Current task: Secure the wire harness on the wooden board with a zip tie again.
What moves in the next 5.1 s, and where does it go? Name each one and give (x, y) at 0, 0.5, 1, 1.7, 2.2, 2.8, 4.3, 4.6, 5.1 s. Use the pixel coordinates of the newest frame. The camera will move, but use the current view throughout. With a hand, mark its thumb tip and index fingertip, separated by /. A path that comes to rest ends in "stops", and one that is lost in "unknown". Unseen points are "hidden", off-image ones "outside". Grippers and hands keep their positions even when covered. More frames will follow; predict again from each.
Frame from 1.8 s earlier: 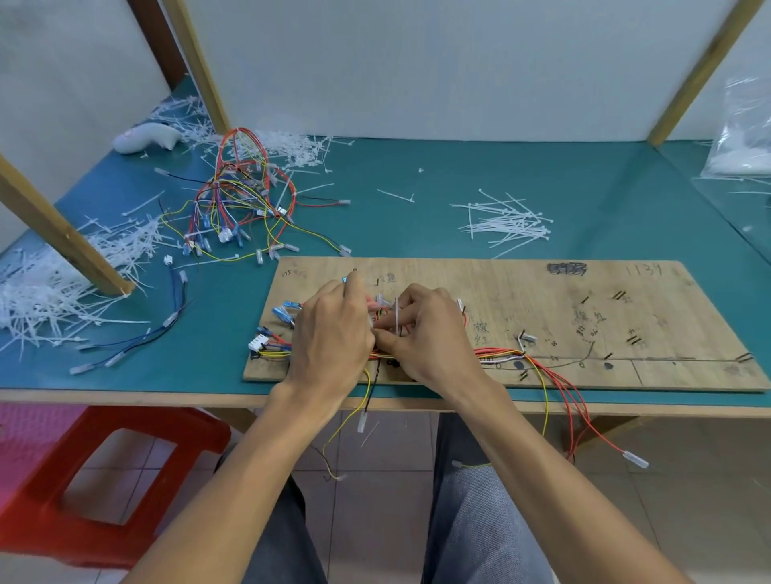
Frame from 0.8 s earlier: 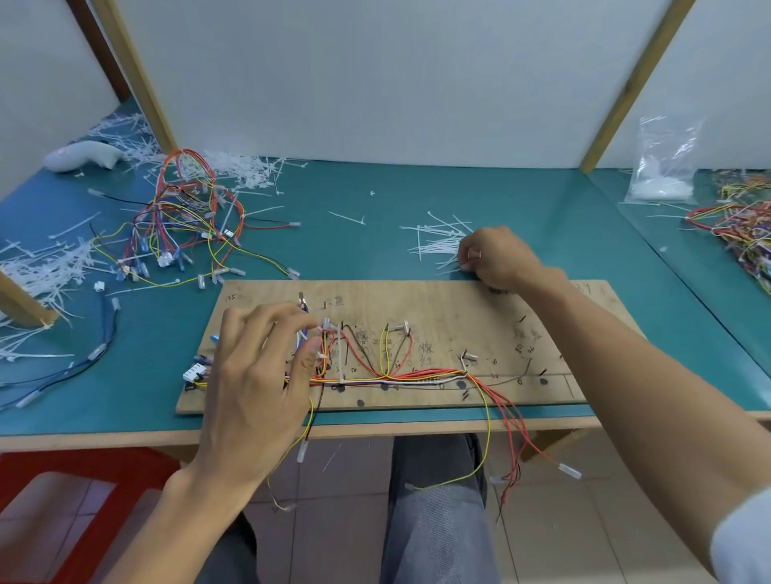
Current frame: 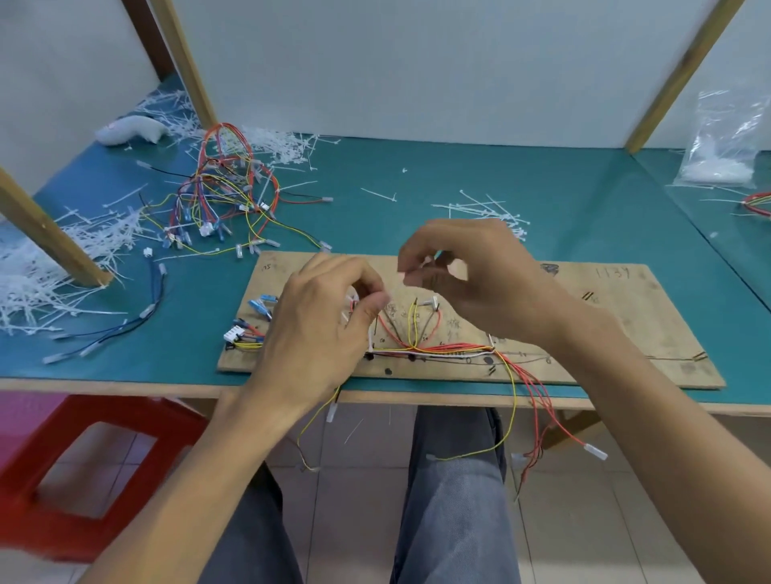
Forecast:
white zip tie: (424, 264) (419, 313) (423, 303) (412, 328) stops
left hand: (383, 297)/(376, 300) (404, 339)/(403, 346) (403, 371)/(406, 367) (399, 371)/(407, 362) (408, 357)/(406, 357) (408, 336)/(405, 350) (409, 323)/(410, 329) (408, 317)/(409, 326) (412, 308)/(413, 315)
right hand: (413, 272)/(409, 268) (414, 323)/(412, 312) (420, 300)/(425, 298) (407, 326)/(415, 334) (408, 335)/(409, 334) (417, 342)/(410, 332) (412, 346)/(405, 339) (412, 336)/(403, 341) (411, 334)/(405, 339)

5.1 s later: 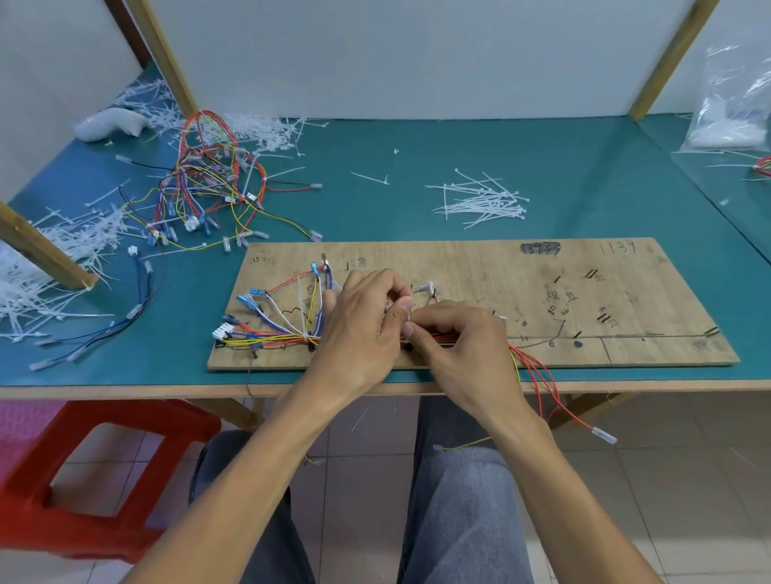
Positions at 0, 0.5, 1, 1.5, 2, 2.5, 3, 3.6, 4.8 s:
white zip tie: (404, 323) (405, 313) (413, 317) (405, 315) (414, 307) stops
white zip tie: hidden hidden hidden hidden hidden (437, 164) (437, 235) (483, 276) (484, 314)
left hand: (406, 296)/(407, 303) (379, 304)/(400, 293) (390, 300)/(408, 296) (392, 294)/(398, 291) (402, 296)/(400, 292) (417, 231)/(413, 241) (445, 254)/(450, 278) (487, 308)/(484, 309) (482, 361)/(487, 354)
right hand: (406, 323)/(400, 329) (404, 328)/(401, 332) (409, 340)/(409, 341) (410, 333)/(404, 311) (457, 222)/(461, 213) (445, 199)/(450, 210) (452, 253)/(455, 255) (478, 279)/(480, 281) (479, 314)/(485, 319)

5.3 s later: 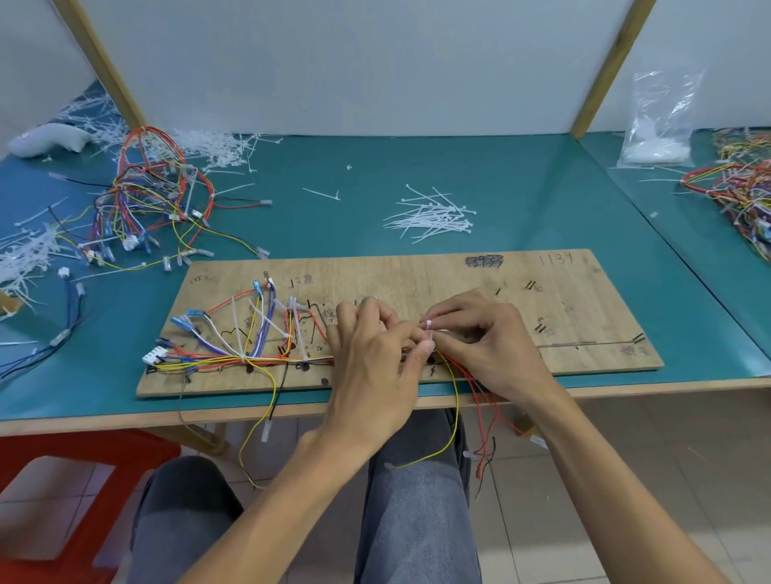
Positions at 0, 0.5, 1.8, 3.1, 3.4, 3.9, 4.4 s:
left hand: (430, 336)/(423, 337) (427, 329)/(422, 333) (426, 321)/(416, 320) (422, 296)/(437, 297) (418, 293)/(429, 296) (422, 290)/(430, 293) (225, 423)/(204, 434)
right hand: (426, 335)/(424, 329) (428, 335)/(425, 327) (425, 347)/(423, 335) (430, 343)/(429, 354) (426, 341)/(419, 344) (426, 348)/(420, 343) (362, 395)/(368, 405)

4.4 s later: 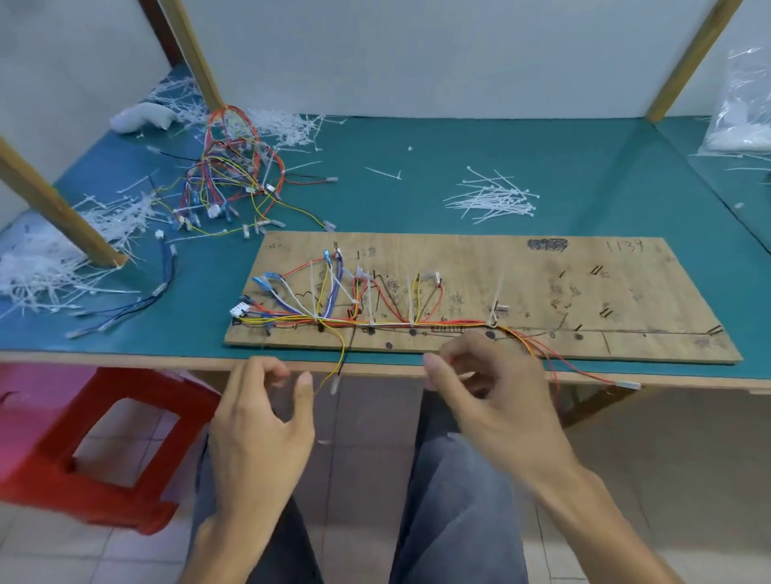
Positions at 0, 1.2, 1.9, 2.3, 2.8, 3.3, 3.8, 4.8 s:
yellow and brown wire pair: (330, 376) (345, 380) (408, 352) (411, 344) (415, 337) (411, 346) stops
left hand: (303, 373)/(286, 379) (292, 379)/(289, 396) (359, 335)/(374, 352) (381, 347)/(391, 356) (385, 323)/(387, 330) (384, 339)/(382, 341) (378, 337)/(367, 344) (375, 341)/(363, 348)
right hand: (433, 355)/(437, 366) (329, 432)/(329, 460) (483, 335)/(468, 355) (494, 327)/(490, 328) (502, 337)/(497, 337) (506, 346)/(497, 341) (499, 343)/(493, 339) (509, 200)/(519, 201)

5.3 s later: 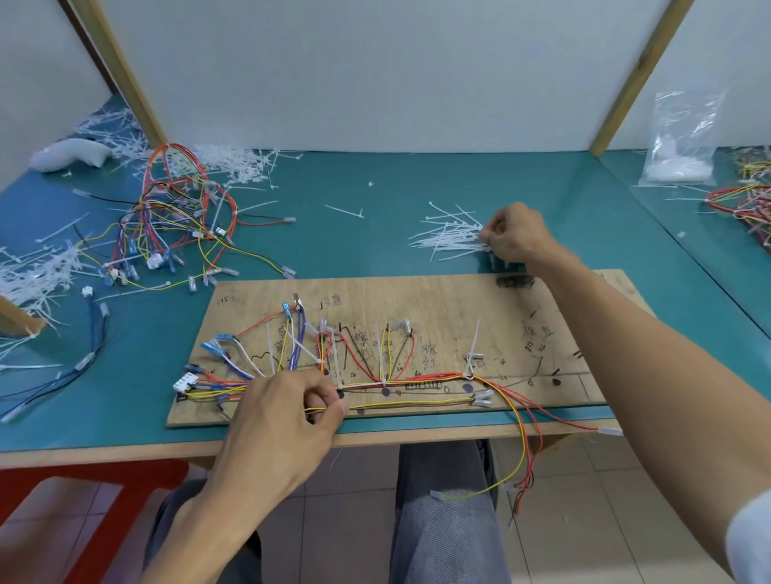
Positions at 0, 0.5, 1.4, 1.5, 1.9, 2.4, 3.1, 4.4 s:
white zip tie: (467, 241) (417, 257) (352, 430) (357, 429) (355, 409) (358, 403) (359, 403) (353, 396)
yellow and brown wire pair: (381, 406) (377, 406) (364, 405) (366, 402) (375, 400) stops
left hand: (349, 400)/(334, 416) (344, 401)/(335, 416) (359, 392)/(358, 392) (356, 389)/(357, 396) (354, 388)/(355, 396) (354, 400)/(359, 394) (355, 399)/(360, 396) (359, 388)/(353, 393)
right hand: (479, 233)/(486, 240) (448, 229)/(455, 201) (368, 380)/(355, 365) (393, 407)/(365, 401) (364, 438)/(348, 436) (355, 411)/(347, 441) (360, 412)/(351, 434) (354, 395)/(355, 406)

